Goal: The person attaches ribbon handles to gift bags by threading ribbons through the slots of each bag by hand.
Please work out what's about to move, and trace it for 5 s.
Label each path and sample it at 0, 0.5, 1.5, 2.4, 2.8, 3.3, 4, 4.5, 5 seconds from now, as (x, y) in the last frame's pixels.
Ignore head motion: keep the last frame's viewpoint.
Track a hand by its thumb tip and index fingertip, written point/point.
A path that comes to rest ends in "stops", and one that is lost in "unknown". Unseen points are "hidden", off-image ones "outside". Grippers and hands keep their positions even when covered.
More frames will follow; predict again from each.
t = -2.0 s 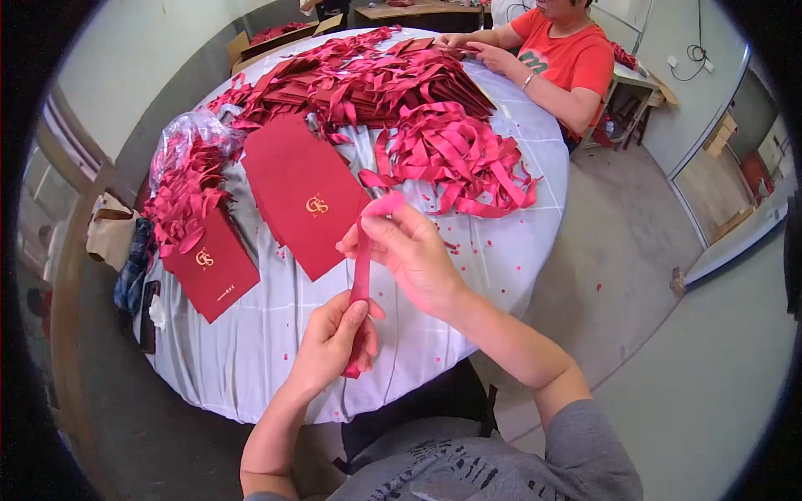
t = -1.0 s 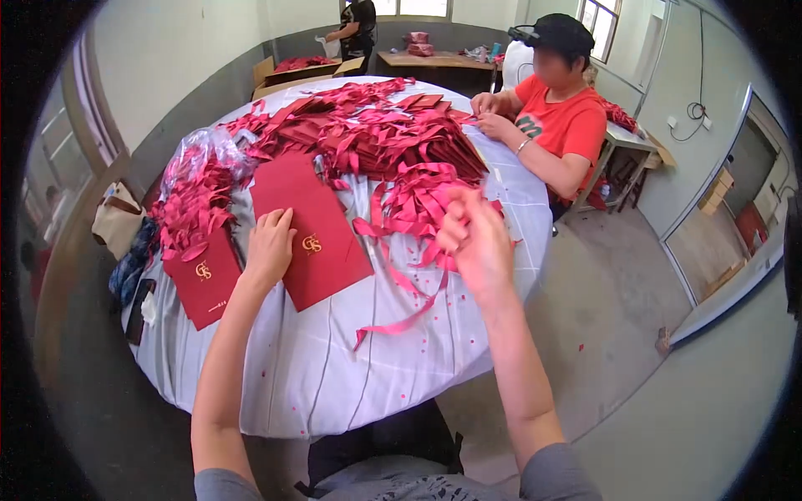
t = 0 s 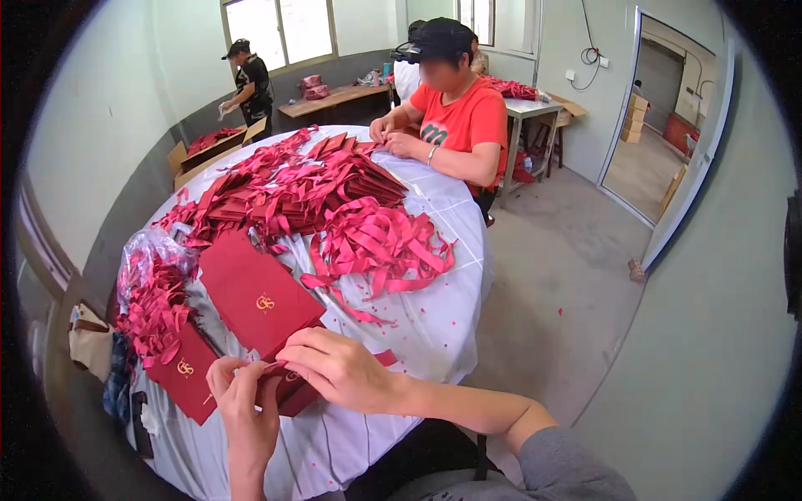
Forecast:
pink satin ribbon: (383, 358) (274, 356) (270, 353) (296, 371) (295, 392) (294, 423) (327, 405) (317, 393) (242, 347)
red paper gift bag: (291, 388) (277, 381) (271, 378) (265, 362) (260, 348) (249, 392) (267, 386) (275, 372) (278, 370)
left hand: (273, 383)/(267, 369) (261, 379)/(256, 366) (245, 358)/(250, 350) (260, 368)/(259, 356) (258, 377)/(253, 361) (255, 387)/(243, 368) (264, 382)/(250, 369) (268, 384)/(256, 378) (268, 384)/(263, 375)
right hand: (294, 367)/(285, 356) (296, 355)/(285, 347) (273, 356)/(274, 360) (275, 367)/(286, 370) (269, 367)/(281, 374) (262, 362)/(264, 352) (259, 354)/(261, 353) (226, 338)/(231, 334) (193, 292)/(200, 291)

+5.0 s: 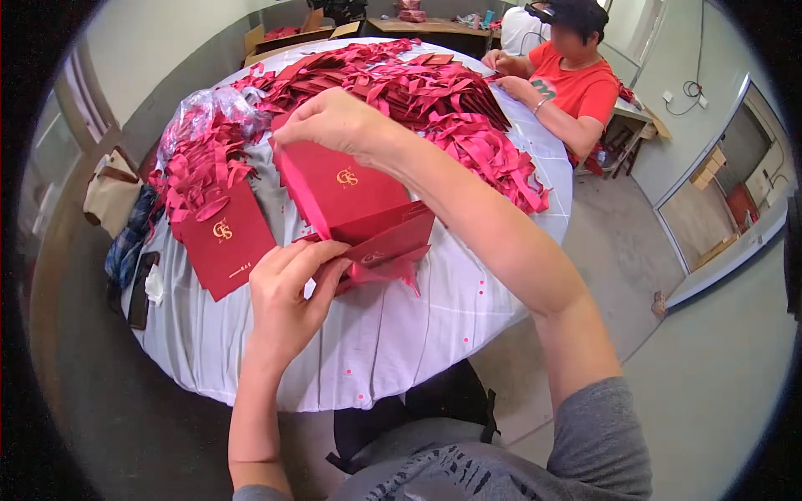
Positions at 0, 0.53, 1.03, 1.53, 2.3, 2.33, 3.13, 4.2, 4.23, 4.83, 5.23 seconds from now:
pink satin ribbon: (313, 215) (354, 261) (383, 286) (417, 275) (406, 305) (402, 309) (408, 313) (418, 320) (420, 321) (423, 326) (436, 306)
red paper gift bag: (376, 244) (368, 235) (376, 236) (379, 230) (389, 254) (388, 255) (385, 253) (404, 271) (405, 274) (401, 281) (405, 269)
left hand: (338, 263)/(340, 249) (332, 249)/(330, 237) (329, 238)/(330, 226) (353, 226)/(362, 205) (369, 227)/(371, 211) (369, 226)/(371, 212) (373, 238)/(376, 217) (387, 245)/(403, 223) (387, 246)/(401, 223) (383, 255)/(399, 228) (392, 255)/(390, 229)
right hand: (278, 136)/(283, 140) (368, 279)/(377, 269) (412, 318)/(414, 308) (486, 306)/(487, 296) (494, 219)/(473, 210) (462, 224)/(441, 220) (400, 233)/(399, 247) (406, 247)/(418, 250) (405, 248)/(417, 250) (413, 248)/(420, 220) (410, 235)/(414, 235)

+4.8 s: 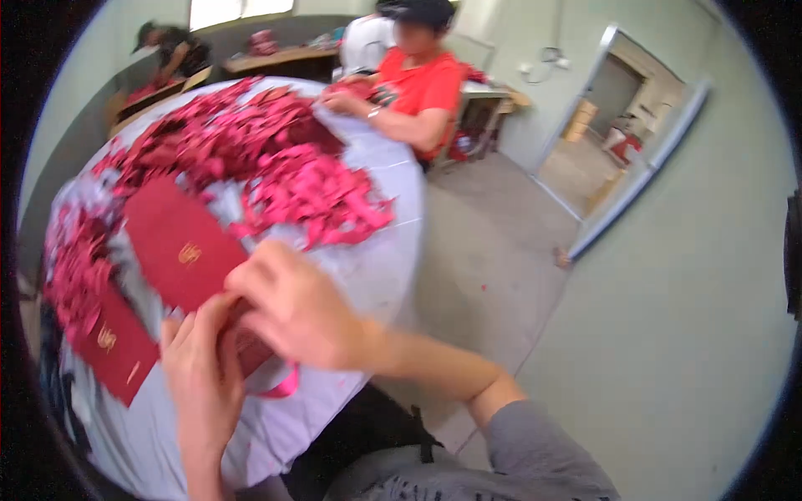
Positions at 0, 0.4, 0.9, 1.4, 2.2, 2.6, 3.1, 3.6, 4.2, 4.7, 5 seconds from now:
pink satin ribbon: (286, 386) (291, 364) (264, 339) (236, 256) (248, 292) (231, 320) (232, 328) (231, 346) (262, 318) (256, 316) (231, 349)
red paper gift bag: (248, 351) (247, 338) (252, 328) (244, 319) (249, 333) (231, 336) (240, 354) (257, 385) (276, 398) stops
left hand: (225, 330)/(226, 302) (235, 327)/(218, 305) (230, 328)/(229, 313) (261, 350)/(232, 311) (236, 324)/(234, 318) (146, 312)/(142, 301) (182, 304)/(195, 308) (183, 310)/(191, 322) (315, 419)/(286, 365) (322, 420)/(293, 365) (322, 417)/(293, 364)
right hand: (252, 313)/(244, 287) (241, 303)/(250, 300) (221, 275)/(225, 272) (242, 163)/(224, 171) (231, 278)/(226, 281) (242, 263)/(234, 266) (233, 271)/(226, 274) (245, 307)/(238, 308) (253, 301)/(259, 299) (234, 296)/(247, 287) (221, 350)/(232, 334)

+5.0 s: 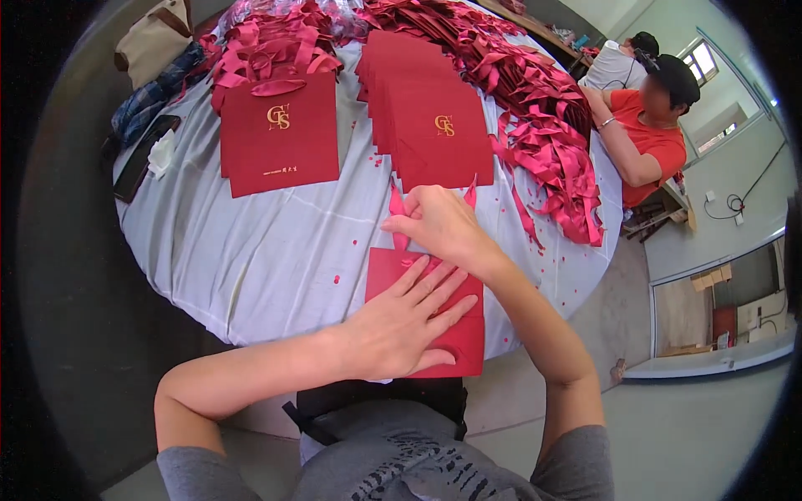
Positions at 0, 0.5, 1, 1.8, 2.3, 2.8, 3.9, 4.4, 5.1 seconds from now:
pink satin ribbon: (401, 232) (390, 227) (419, 225) (479, 223) (449, 181) (442, 189) (449, 187) (440, 193) (454, 170)
red paper gift bag: (426, 313) (421, 314) (437, 313) (471, 311) (433, 281) (432, 267) (462, 241) (476, 250) (457, 225)
pink satin ribbon: (521, 210) (521, 210) (521, 210) (521, 210) (521, 210) hidden hidden hidden (501, 200)
right hand: (393, 225)/(413, 220) (382, 214)/(402, 206) (457, 202)/(472, 202) (501, 238)/(500, 230) (468, 197)/(463, 179) (465, 211)/(477, 188) (494, 242)/(500, 223) (477, 213)/(461, 200) (522, 225)/(533, 222)

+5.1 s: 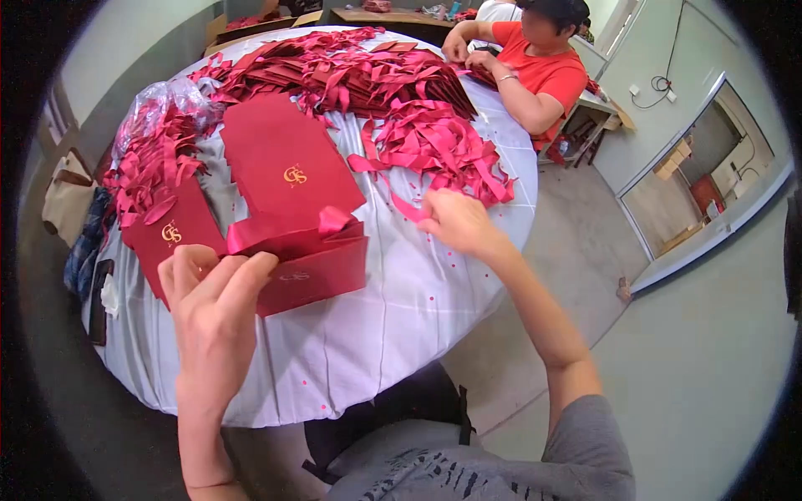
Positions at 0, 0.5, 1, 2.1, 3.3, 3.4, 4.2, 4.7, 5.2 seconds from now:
pink satin ribbon: (282, 225) (269, 202) (267, 196) (261, 198) (270, 199) (275, 198) (288, 198) (276, 211) (270, 210)
red paper gift bag: (307, 269) (296, 251) (290, 247) (286, 255) (294, 235) (297, 232) (305, 232) (310, 280) (320, 266)
pink satin ribbon: (401, 204) (391, 201) (368, 199) (301, 238) (322, 258) (324, 259) (365, 223) (344, 291) (355, 294)
left hand: (254, 285)/(264, 257) (246, 257)/(253, 235) (249, 247)/(253, 222) (242, 237)/(251, 223) (263, 255)/(264, 232) (267, 260)/(267, 235) (275, 265)/(273, 228) (289, 266)/(270, 241) (290, 269)/(284, 251)
right hand: (424, 219)/(435, 211) (433, 216)/(407, 202) (394, 205)/(384, 190) (275, 238)/(283, 246) (292, 253)/(301, 259) (293, 254)/(301, 263) (291, 254)/(304, 238) (289, 235)/(312, 233) (295, 241)/(310, 241)

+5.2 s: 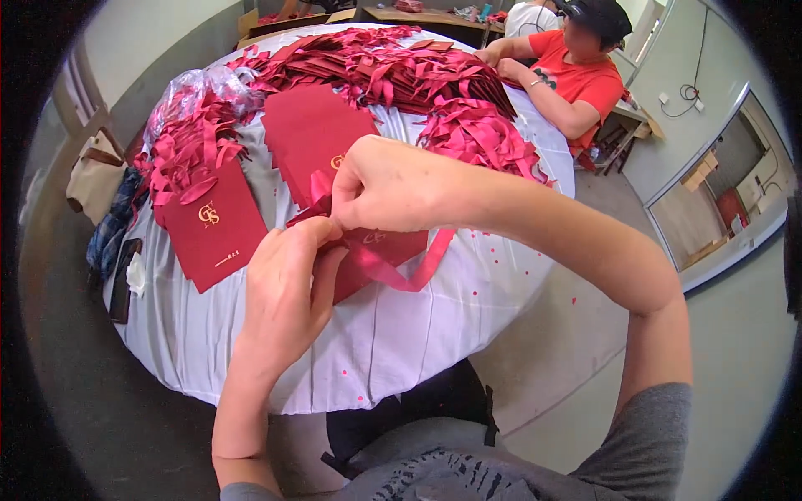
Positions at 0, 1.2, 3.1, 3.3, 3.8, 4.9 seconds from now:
pink satin ribbon: (321, 190) (324, 191) (393, 154) (401, 162) (394, 166) (398, 175)
red paper gift bag: (370, 250) (366, 253) (405, 229) (403, 256) (395, 260) (414, 216)
pink satin ribbon: (403, 281) (383, 264) (461, 237) (435, 287) (436, 276) (426, 314)
left hand: (337, 252)/(334, 232) (333, 250)/(348, 197) (374, 201)/(374, 182) (385, 205)/(389, 196) (387, 209)/(397, 207) (396, 253)/(406, 222)
right hand: (344, 224)/(358, 225) (375, 199)/(387, 200) (600, 234)/(570, 217) (456, 227)/(447, 221) (419, 224)/(428, 236) (414, 230)/(431, 240)

